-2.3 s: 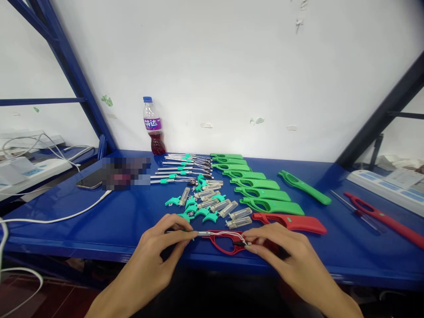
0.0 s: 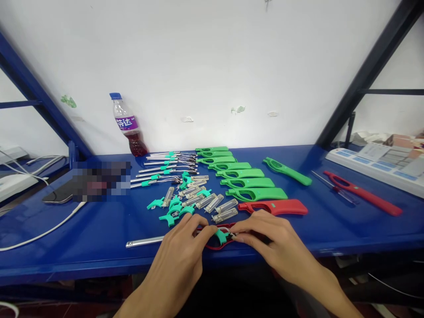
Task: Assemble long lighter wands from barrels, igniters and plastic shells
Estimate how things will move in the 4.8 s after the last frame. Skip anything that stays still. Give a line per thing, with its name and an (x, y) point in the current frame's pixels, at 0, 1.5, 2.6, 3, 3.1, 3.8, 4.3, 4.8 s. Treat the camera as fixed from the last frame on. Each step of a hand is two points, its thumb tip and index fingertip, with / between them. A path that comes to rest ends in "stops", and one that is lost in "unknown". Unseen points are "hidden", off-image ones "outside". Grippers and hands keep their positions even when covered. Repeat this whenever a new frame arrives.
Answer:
left hand: (194, 232)/(217, 230) (200, 230)/(219, 224) (214, 235)/(222, 228) stops

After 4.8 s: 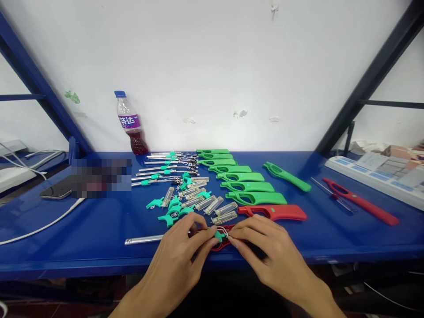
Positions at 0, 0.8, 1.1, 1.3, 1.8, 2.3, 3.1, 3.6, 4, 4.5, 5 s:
metal barrel with teal trigger and wires: (217, 236) (196, 237) stops
open red lighter shell half: (227, 241) (237, 243) stops
clear plastic fuel tank: (225, 217) (225, 217) (225, 217) (225, 217) (223, 218) (222, 220) (219, 208) (229, 179) (228, 179) (214, 188) (205, 195)
left hand: (213, 235)/(221, 231) (195, 209)/(208, 203) (174, 201)/(178, 201) (176, 206)/(180, 211) (169, 207)/(176, 217) (170, 209)/(175, 216) (172, 199)/(173, 209) (180, 193)/(189, 186) (180, 191)/(190, 192) (179, 186)/(185, 190) (180, 188)/(192, 191)
right hand: (234, 240)/(229, 242) (238, 209)/(235, 211) (246, 197)/(238, 186) (235, 196)/(228, 195) (230, 219)/(224, 216) (226, 220)/(221, 223) (219, 205)/(216, 209) (227, 171)/(224, 198) (222, 177)/(217, 188) (204, 202)/(210, 197) (194, 212)/(197, 203)

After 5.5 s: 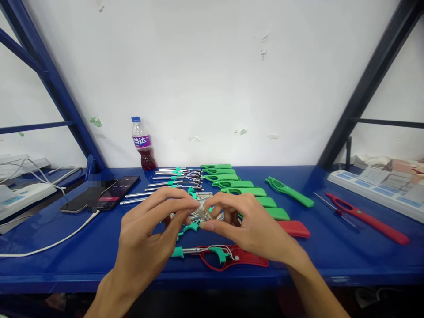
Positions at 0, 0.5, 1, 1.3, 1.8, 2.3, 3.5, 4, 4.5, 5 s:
clear plastic fuel tank: (207, 213) (205, 211) (208, 220) (213, 223) (214, 225) (216, 230) (222, 235) (219, 224) stops
left hand: (190, 207)/(201, 209) (188, 206)/(193, 203) (186, 213)/(181, 239) (189, 217)/(184, 250) (179, 228)/(189, 246) (179, 232)/(188, 254) (186, 237)/(190, 261) (190, 219)/(193, 244) (190, 220)/(199, 244) (191, 222)/(200, 244)
right hand: (199, 230)/(200, 220) (202, 227)/(198, 219) (208, 233)/(197, 219) (213, 237)/(202, 227) (214, 238)/(208, 233) (216, 248)/(210, 241) (219, 256)/(223, 253) (218, 237)/(220, 239) (217, 235)/(213, 231) (216, 232)/(213, 228)

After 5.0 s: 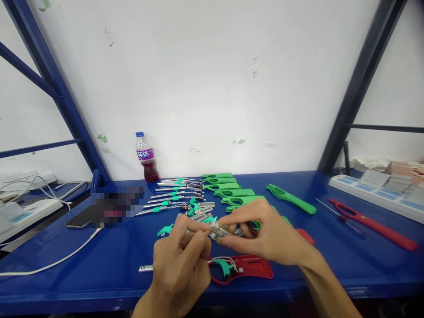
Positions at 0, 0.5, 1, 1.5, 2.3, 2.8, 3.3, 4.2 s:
clear plastic fuel tank: (221, 231) (220, 225) stops
left hand: (195, 233)/(203, 255) (201, 227)/(209, 221) (197, 222)/(203, 212) (199, 225)/(207, 222) (199, 223)/(208, 223) (202, 224)/(210, 223) (205, 228)/(212, 220) (204, 228)/(212, 222)
right hand: (218, 242)/(216, 239) (218, 236)/(208, 216) (212, 234)/(204, 204) (211, 231)/(208, 221) (210, 232)/(205, 224) (211, 232)/(206, 224) (211, 235)/(208, 230) (211, 233)/(205, 227)

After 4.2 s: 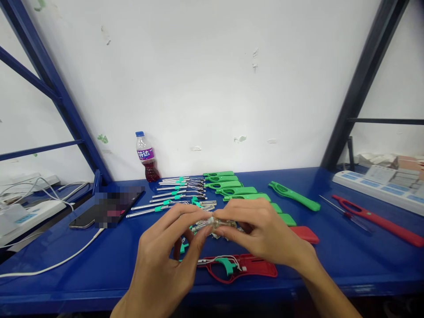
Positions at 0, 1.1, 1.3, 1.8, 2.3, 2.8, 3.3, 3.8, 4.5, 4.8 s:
metal barrel with teal trigger and wires: (209, 260) (209, 260) (209, 260) (209, 260) (227, 262) (225, 262) (226, 263) (226, 261) (222, 260) (222, 260)
clear plastic fuel tank: (221, 223) (223, 226) (223, 227) (228, 211) (272, 188) (252, 223) (241, 239) (237, 240) stops
left hand: (206, 227)/(215, 220) (206, 226)/(213, 224) (204, 222)/(211, 225) (200, 219)/(207, 216) (221, 252)/(231, 251) (216, 263)/(227, 262) (215, 257)/(221, 264) (214, 253)/(220, 267) (207, 251)/(212, 266) (207, 251)/(212, 265)
right hand: (214, 232)/(208, 225) (215, 231)/(209, 224) (214, 231)/(208, 223) (224, 217)/(219, 208) (258, 198)/(258, 191) (243, 236)/(248, 233) (244, 260)/(248, 252) (240, 250)/(243, 254) (237, 247)/(252, 249) (235, 249)/(251, 249)

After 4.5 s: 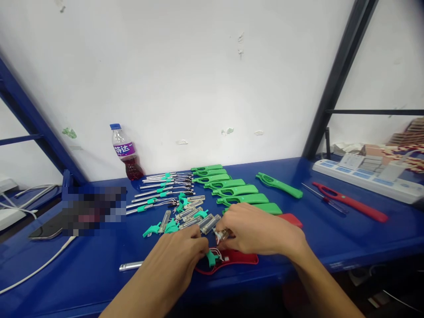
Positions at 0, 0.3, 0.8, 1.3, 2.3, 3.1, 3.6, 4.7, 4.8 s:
open red lighter shell half: (230, 259) (230, 258) (227, 262) (219, 263) (223, 259) (225, 260) stops
clear plastic fuel tank: (224, 235) (224, 235) (228, 249) (232, 262) (235, 246) (238, 248) (238, 247) (236, 222) (238, 224)
left hand: (195, 249)/(200, 263) (195, 249)/(200, 263) (196, 247)/(200, 264) (193, 247)/(200, 263) (199, 248)/(205, 254) (199, 246)/(203, 258) (201, 248)/(204, 259) (215, 239)/(218, 247) (215, 239)/(218, 246)
right hand: (225, 241)/(240, 242) (223, 244)/(239, 243) (230, 242)/(230, 253) (223, 244)/(226, 250) (228, 240)/(218, 240) (232, 242)/(222, 243) (232, 242)/(223, 243) (236, 225)/(223, 210) (235, 226)/(228, 219)

